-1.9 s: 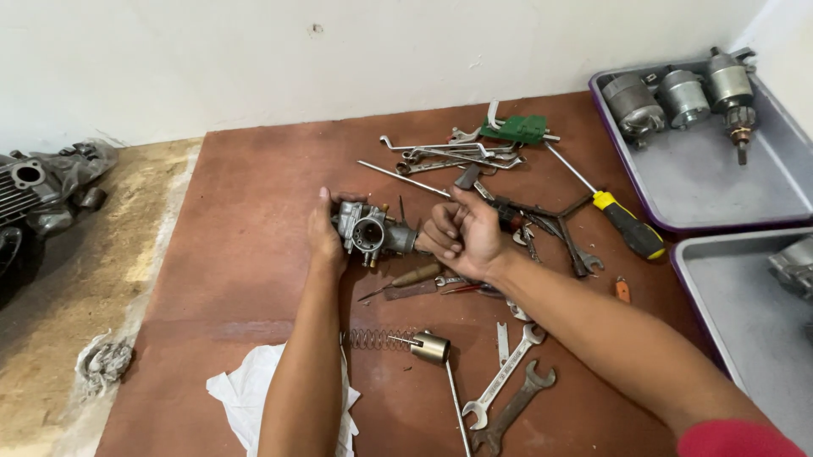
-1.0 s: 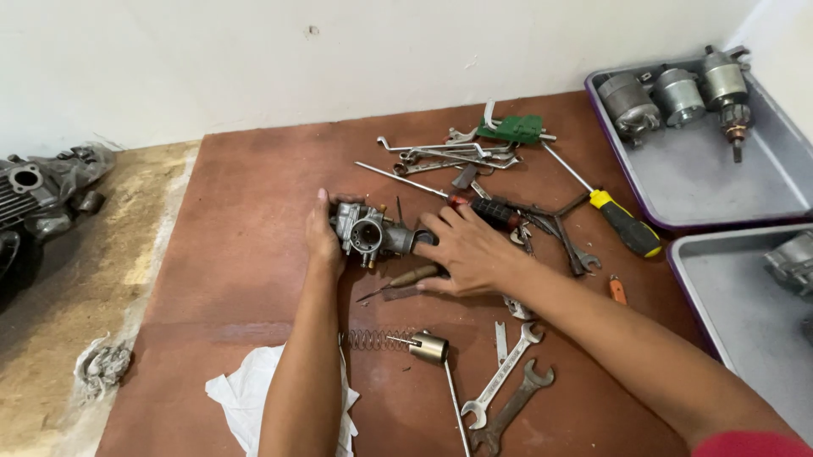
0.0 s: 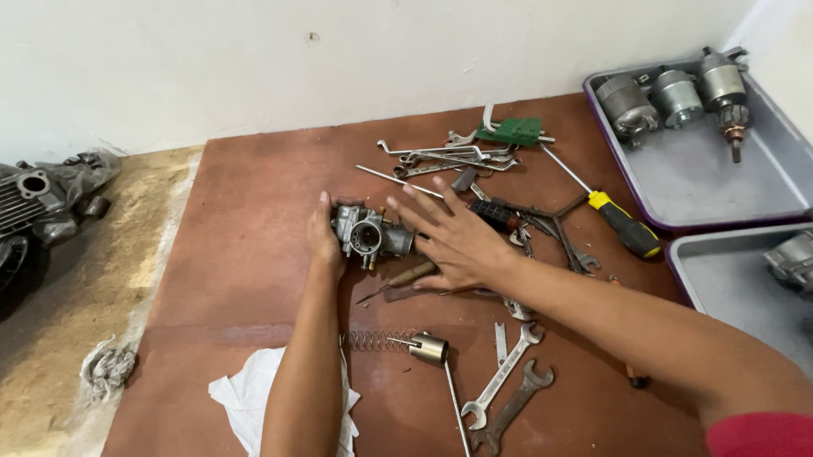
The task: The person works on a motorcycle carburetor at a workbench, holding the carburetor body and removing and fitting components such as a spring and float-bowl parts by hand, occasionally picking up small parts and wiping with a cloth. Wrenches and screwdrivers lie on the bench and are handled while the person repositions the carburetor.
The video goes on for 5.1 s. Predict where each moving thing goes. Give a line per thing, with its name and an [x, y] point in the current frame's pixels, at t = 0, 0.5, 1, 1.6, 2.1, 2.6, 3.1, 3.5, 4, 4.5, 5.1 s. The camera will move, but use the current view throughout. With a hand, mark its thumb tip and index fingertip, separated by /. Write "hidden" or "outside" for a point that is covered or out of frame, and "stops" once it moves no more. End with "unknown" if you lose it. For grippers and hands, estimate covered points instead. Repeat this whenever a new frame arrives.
right hand: [415, 280]/[425, 241] [411, 281]/[407, 233] [407, 285]/[386, 234] [423, 289]/[420, 244] [413, 282]/[424, 248] [400, 300]/[407, 270] [386, 310]/[389, 283] [376, 315]/[380, 292] [388, 284]/[398, 266] [372, 302]/[387, 267] [378, 315]/[389, 290]

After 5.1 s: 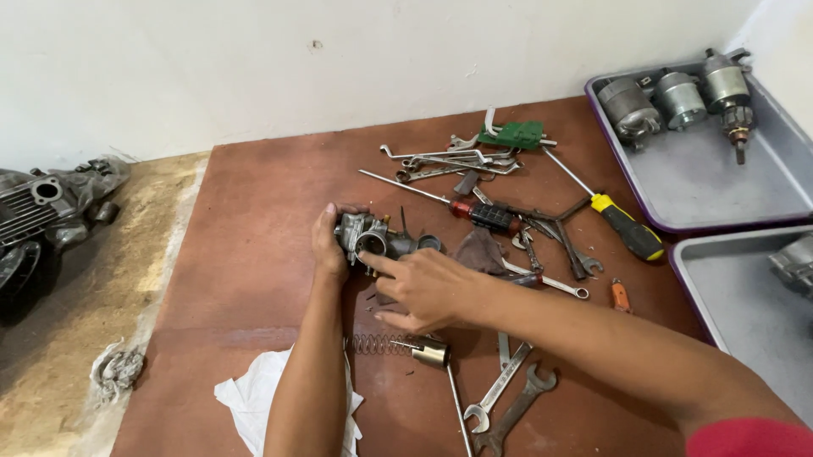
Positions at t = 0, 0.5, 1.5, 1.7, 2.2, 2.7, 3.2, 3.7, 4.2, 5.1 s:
metal carburetor body: [368, 240] [370, 238] [369, 239] [369, 239] [371, 242] [368, 234] [356, 224] [339, 224] [323, 218] [321, 217]
left hand: [329, 206]/[358, 213] [332, 207]/[360, 213] [331, 208]/[358, 213] [334, 208]/[361, 212] [333, 213]/[360, 213] [311, 206]/[355, 200] [318, 200]/[351, 194] [299, 199]/[342, 189] [290, 202]/[336, 188] [289, 264]/[332, 246]
right hand: [381, 314]/[392, 290] [392, 304]/[398, 281] [388, 314]/[372, 280] [398, 299]/[390, 276] [409, 268]/[417, 235] [392, 248]/[404, 228] [347, 215]/[383, 204] [342, 200]/[365, 197] [372, 262]/[345, 227] [336, 298]/[333, 238]

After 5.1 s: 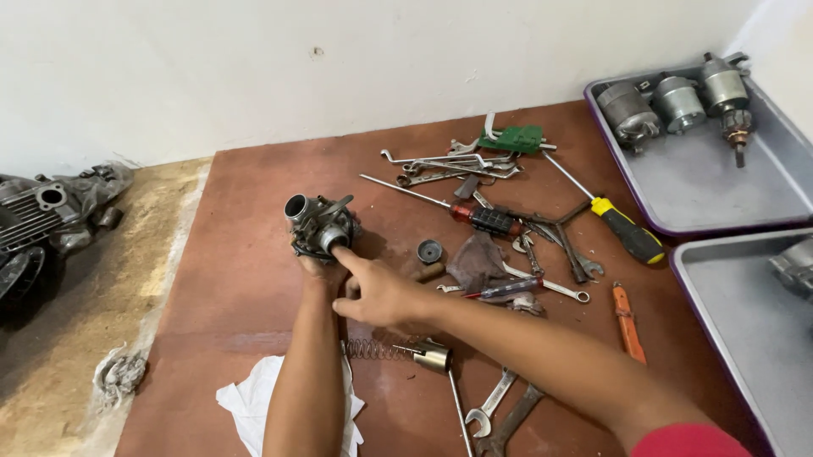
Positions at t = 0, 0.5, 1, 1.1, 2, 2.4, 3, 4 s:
round carburetor cap: [429, 251] [429, 251] [429, 251] [429, 251] [429, 251] [429, 251] [434, 255] [362, 235]
left hand: [289, 275]/[333, 256] [280, 278]/[326, 256] [277, 284]/[325, 260] [276, 284]/[324, 260] [273, 272]/[318, 249] [274, 268]/[318, 245] [283, 222]/[328, 199] [294, 211]/[335, 199]
right hand: [338, 312]/[334, 250] [332, 268]/[325, 227] [350, 285]/[333, 226] [345, 297]/[334, 234] [417, 264]/[411, 257] [430, 256]/[430, 234] [430, 262]/[437, 246] [357, 249]/[349, 215]

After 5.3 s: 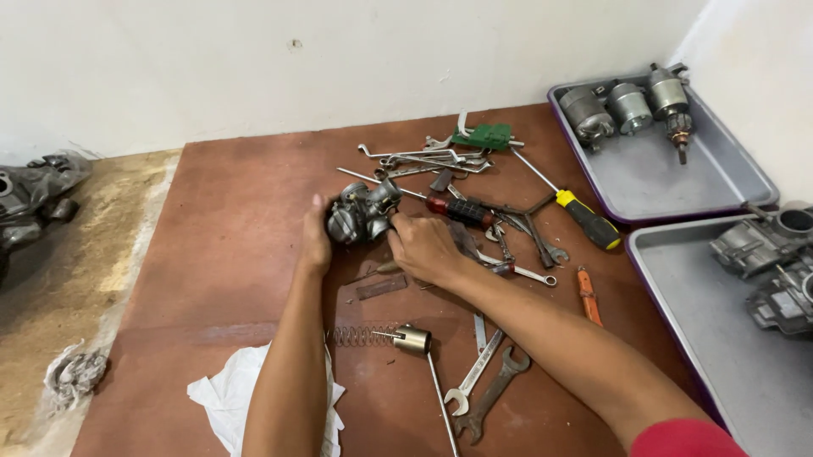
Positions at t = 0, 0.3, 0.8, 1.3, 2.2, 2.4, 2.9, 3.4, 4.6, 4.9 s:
left hand: [322, 197]/[351, 196] [328, 196]/[349, 200] [328, 204]/[342, 208] [324, 208]/[336, 191] stops
right hand: [391, 232]/[399, 235] [386, 234]/[395, 237] [383, 236]/[393, 246] [374, 237]/[383, 249] [470, 249]/[469, 245] [483, 257]/[484, 251] [539, 229]/[543, 224] [483, 261]/[485, 244] [481, 282]/[480, 261] [472, 281]/[470, 258]

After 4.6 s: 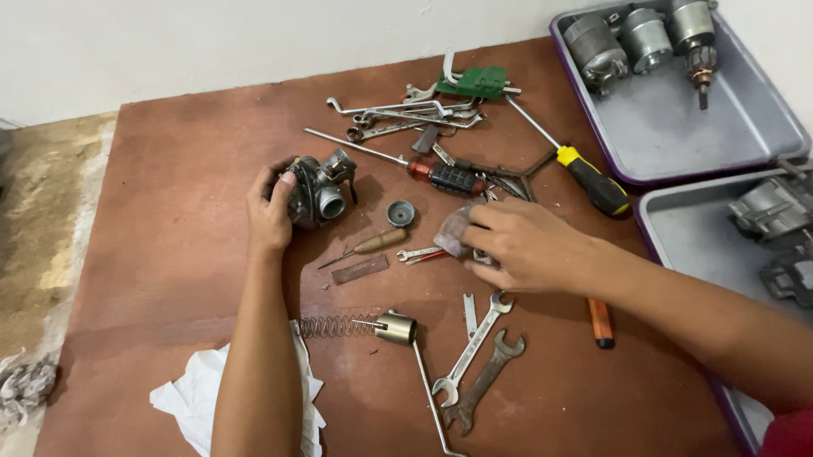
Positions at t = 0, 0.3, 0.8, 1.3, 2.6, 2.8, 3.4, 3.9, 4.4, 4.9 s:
throttle slide with spring: [379, 326] [379, 326] [379, 326] [379, 326] [417, 292] [421, 291] [425, 301] stops
brownish cloth: [455, 230] [450, 230] [478, 207] [481, 213] [489, 220] stops
small red-shaft screwdriver: [434, 255] [434, 255] [469, 210] [473, 212] [471, 240] stops
small gray sandpaper piece: [426, 140] [426, 140] [426, 140] [426, 140] [426, 140] [426, 140] [426, 140] [427, 146] [355, 199] [327, 217]
right hand: [474, 264]/[472, 239] [464, 260]/[462, 234] [481, 222]/[492, 202] [481, 226]/[492, 207] [417, 307]/[424, 282] [424, 307]/[431, 283] [442, 154]/[434, 147] [436, 161]/[428, 151] [383, 211]/[375, 201] [350, 232]/[346, 216]

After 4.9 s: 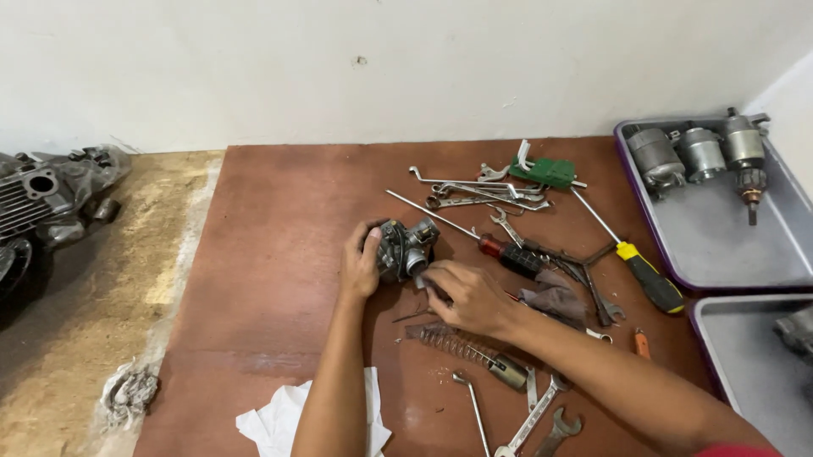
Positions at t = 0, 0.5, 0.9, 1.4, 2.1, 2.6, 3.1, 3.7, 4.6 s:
right hand: [425, 288]/[424, 273] [416, 284]/[418, 273] [421, 284]/[420, 274] [427, 292]/[419, 275] [438, 301]/[424, 273] [439, 312]/[423, 276] [437, 309]/[421, 278] [437, 305]/[423, 276] [431, 320]/[408, 272]

